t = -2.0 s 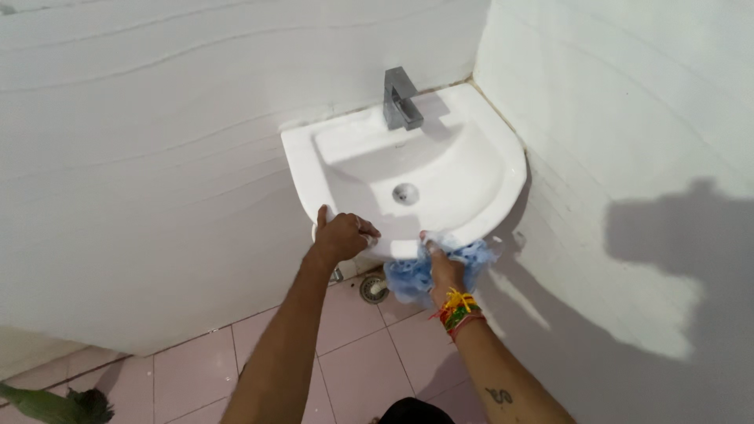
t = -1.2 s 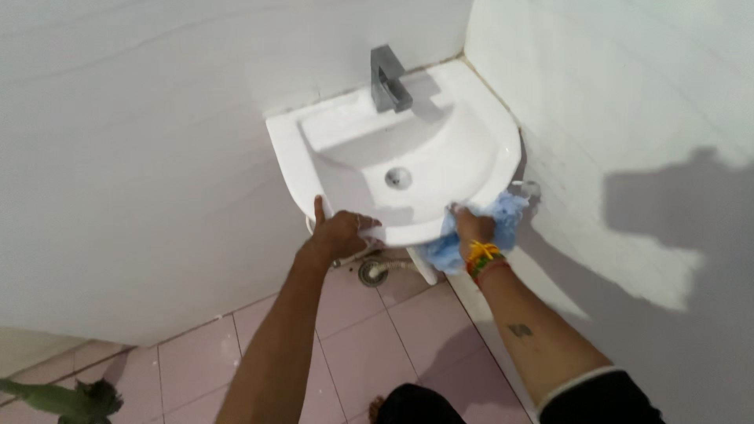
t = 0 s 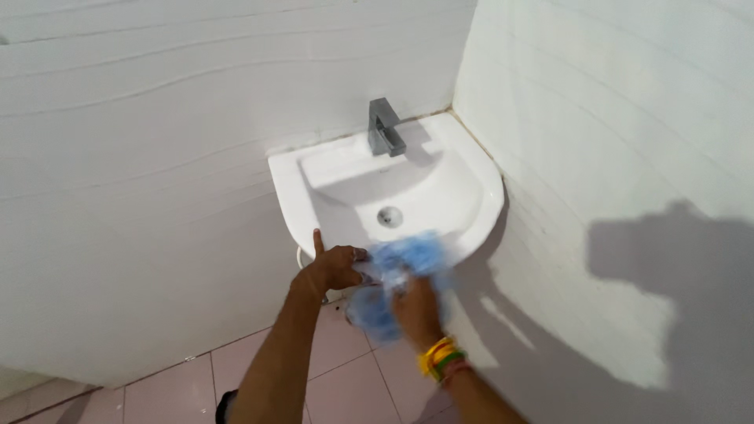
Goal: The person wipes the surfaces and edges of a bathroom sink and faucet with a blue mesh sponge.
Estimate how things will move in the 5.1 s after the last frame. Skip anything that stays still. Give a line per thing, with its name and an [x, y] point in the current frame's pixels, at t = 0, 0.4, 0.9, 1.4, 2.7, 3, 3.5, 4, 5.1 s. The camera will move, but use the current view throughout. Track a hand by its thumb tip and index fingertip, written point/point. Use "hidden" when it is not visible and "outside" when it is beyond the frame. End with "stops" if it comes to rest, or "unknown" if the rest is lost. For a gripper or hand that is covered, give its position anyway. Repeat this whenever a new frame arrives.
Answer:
blue mesh sponge: [397, 280] [445, 268] [337, 271] [324, 264] [343, 225] [326, 214] [334, 227] [324, 216] [271, 194]
left hand: [370, 279]/[369, 260] [349, 285]/[372, 262] [326, 289]/[321, 232] [312, 275]/[303, 238] [366, 244]/[358, 219] [334, 235]/[334, 203] [349, 247]/[345, 215] [344, 247]/[302, 219] [297, 221]/[277, 228]
right hand: [404, 263]/[419, 237] [394, 251]/[405, 231] [329, 261]/[335, 249] [367, 243]/[360, 230] [372, 257]/[376, 255] [376, 259]/[373, 252] [384, 258]/[381, 242] [368, 253]/[368, 252] [367, 250]/[367, 251]

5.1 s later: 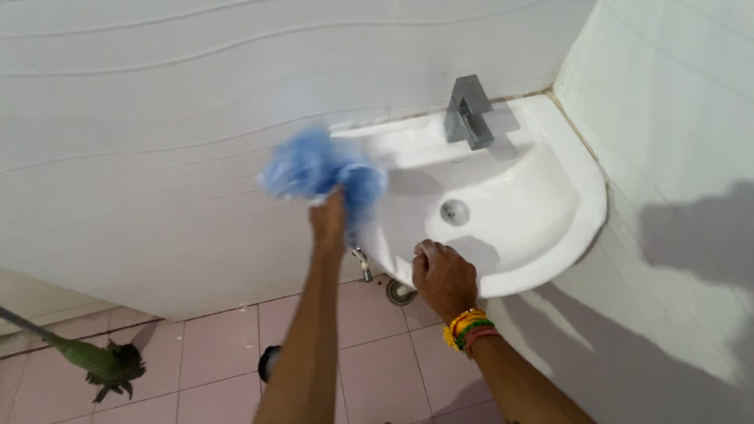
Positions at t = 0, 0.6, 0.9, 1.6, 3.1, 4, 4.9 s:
blue mesh sponge: [323, 174] [302, 166] [325, 208] [320, 251] [407, 192] [415, 224] [417, 226]
left hand: [348, 208]/[326, 210] [339, 189]/[333, 198] [367, 220]/[349, 226] [359, 222]/[340, 236] [392, 236]/[373, 194] [414, 279]/[409, 248] [415, 257]/[417, 233]
right hand: [422, 255]/[422, 254] [426, 257]/[425, 255] [426, 260]/[424, 258] [425, 257]/[419, 253] [435, 262]/[440, 223] [429, 265]/[439, 218] [431, 263]/[429, 250]

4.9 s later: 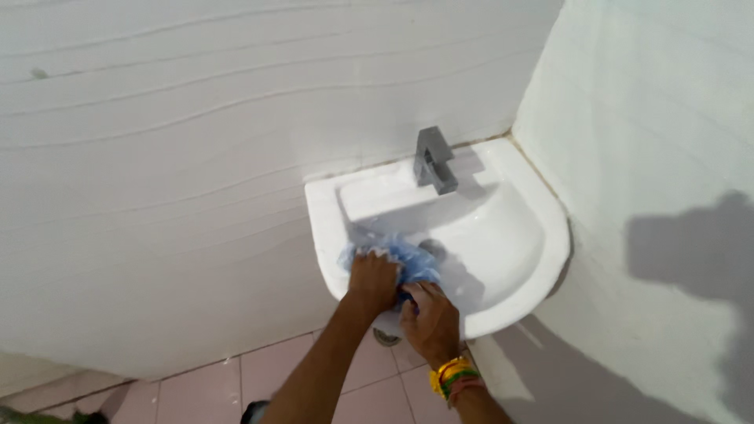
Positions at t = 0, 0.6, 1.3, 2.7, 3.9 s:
left hand: [394, 293]/[395, 268] [372, 278]/[371, 257] [377, 288]/[369, 263] [394, 295]/[381, 278] [404, 299]/[386, 282]
right hand: [408, 300]/[406, 286] [405, 294]/[404, 269] [404, 298]/[402, 283] [474, 294]/[474, 299] [420, 295]/[426, 274]

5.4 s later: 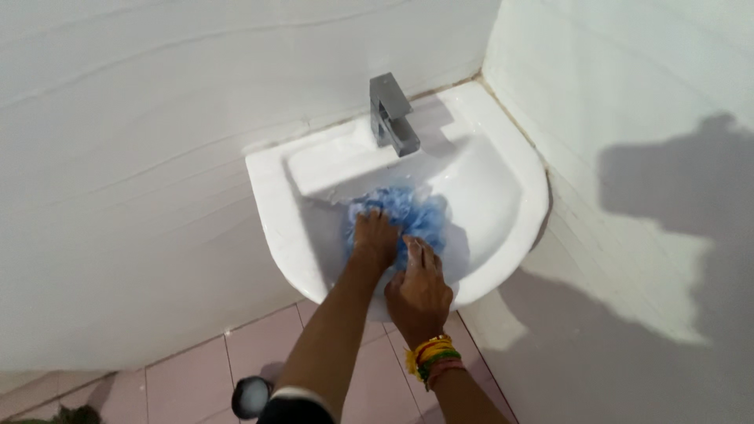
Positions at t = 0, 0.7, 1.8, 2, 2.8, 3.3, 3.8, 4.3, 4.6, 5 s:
blue mesh sponge: [397, 220] [330, 214] [342, 251] [309, 197] [315, 198] [313, 239] [270, 265] [297, 241] [324, 297] [302, 275]
left hand: [397, 246]/[401, 224] [343, 253]/[331, 211] [350, 285]/[320, 252] [322, 231]/[292, 209] [315, 234]/[292, 214] [317, 270]/[291, 257] [285, 279]/[263, 289] [322, 250]/[278, 206] [353, 289]/[298, 253] [322, 260]/[271, 226]
right hand: [407, 274]/[410, 239] [401, 274]/[398, 248] [394, 277]/[401, 257] [398, 273]/[400, 250] [372, 262]/[386, 257] [372, 264]/[381, 255] [369, 275]/[375, 264] [368, 278]/[375, 268] [367, 276]/[372, 272] [368, 276]/[367, 277]

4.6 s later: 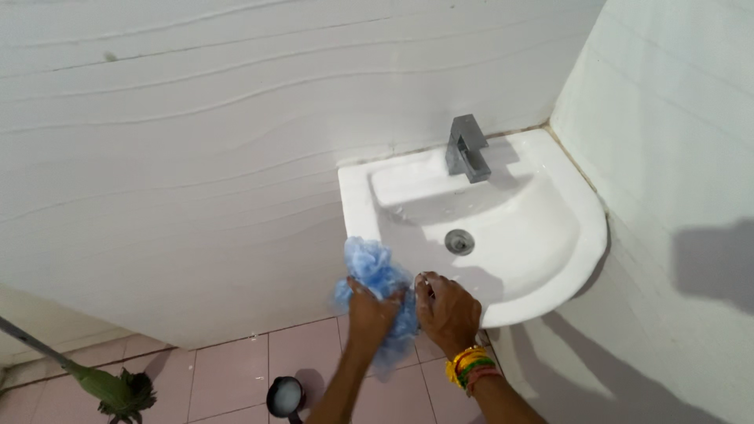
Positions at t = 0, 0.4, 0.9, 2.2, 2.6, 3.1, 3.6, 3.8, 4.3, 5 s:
blue mesh sponge: [379, 294] [360, 273] [354, 227] [345, 250] [398, 297] [407, 302] [394, 284] [387, 289] [414, 294] [374, 266]
left hand: [407, 291]/[362, 252] [380, 262]/[339, 227] [383, 235]/[362, 184] [379, 280]/[374, 239] [435, 338]/[433, 292] [462, 334]/[454, 291] [446, 306]/[432, 285] [427, 299]/[412, 283] [466, 318]/[440, 309] [411, 290]/[398, 277]
right hand: [423, 279]/[426, 278] [425, 278]/[422, 281] [428, 279]/[425, 281] [450, 276]/[447, 263] [474, 271]/[468, 280] [487, 272]/[475, 268] [482, 270]/[469, 261] [484, 266]/[475, 255] stops

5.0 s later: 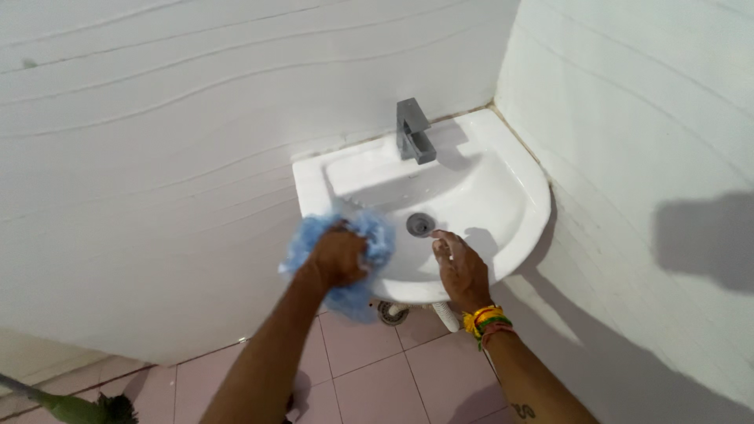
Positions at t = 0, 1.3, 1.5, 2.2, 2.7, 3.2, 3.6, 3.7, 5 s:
blue mesh sponge: [341, 254] [337, 260] [386, 277] [388, 279] [367, 269] [364, 256] [334, 227] [366, 255] [330, 217]
left hand: [377, 274]/[365, 263] [382, 252]/[363, 239] [413, 270]/[394, 252] [441, 285]/[424, 262] [404, 264]/[391, 245] [417, 276]/[406, 250] [384, 244]/[373, 200] [418, 276]/[407, 233] [354, 224]/[359, 206]
right hand: [439, 243]/[434, 234] [448, 236]/[434, 241] [450, 236]/[436, 245] [451, 233]/[443, 241] [435, 240]/[426, 243] [430, 242]/[427, 248] [431, 244]/[427, 249] stops

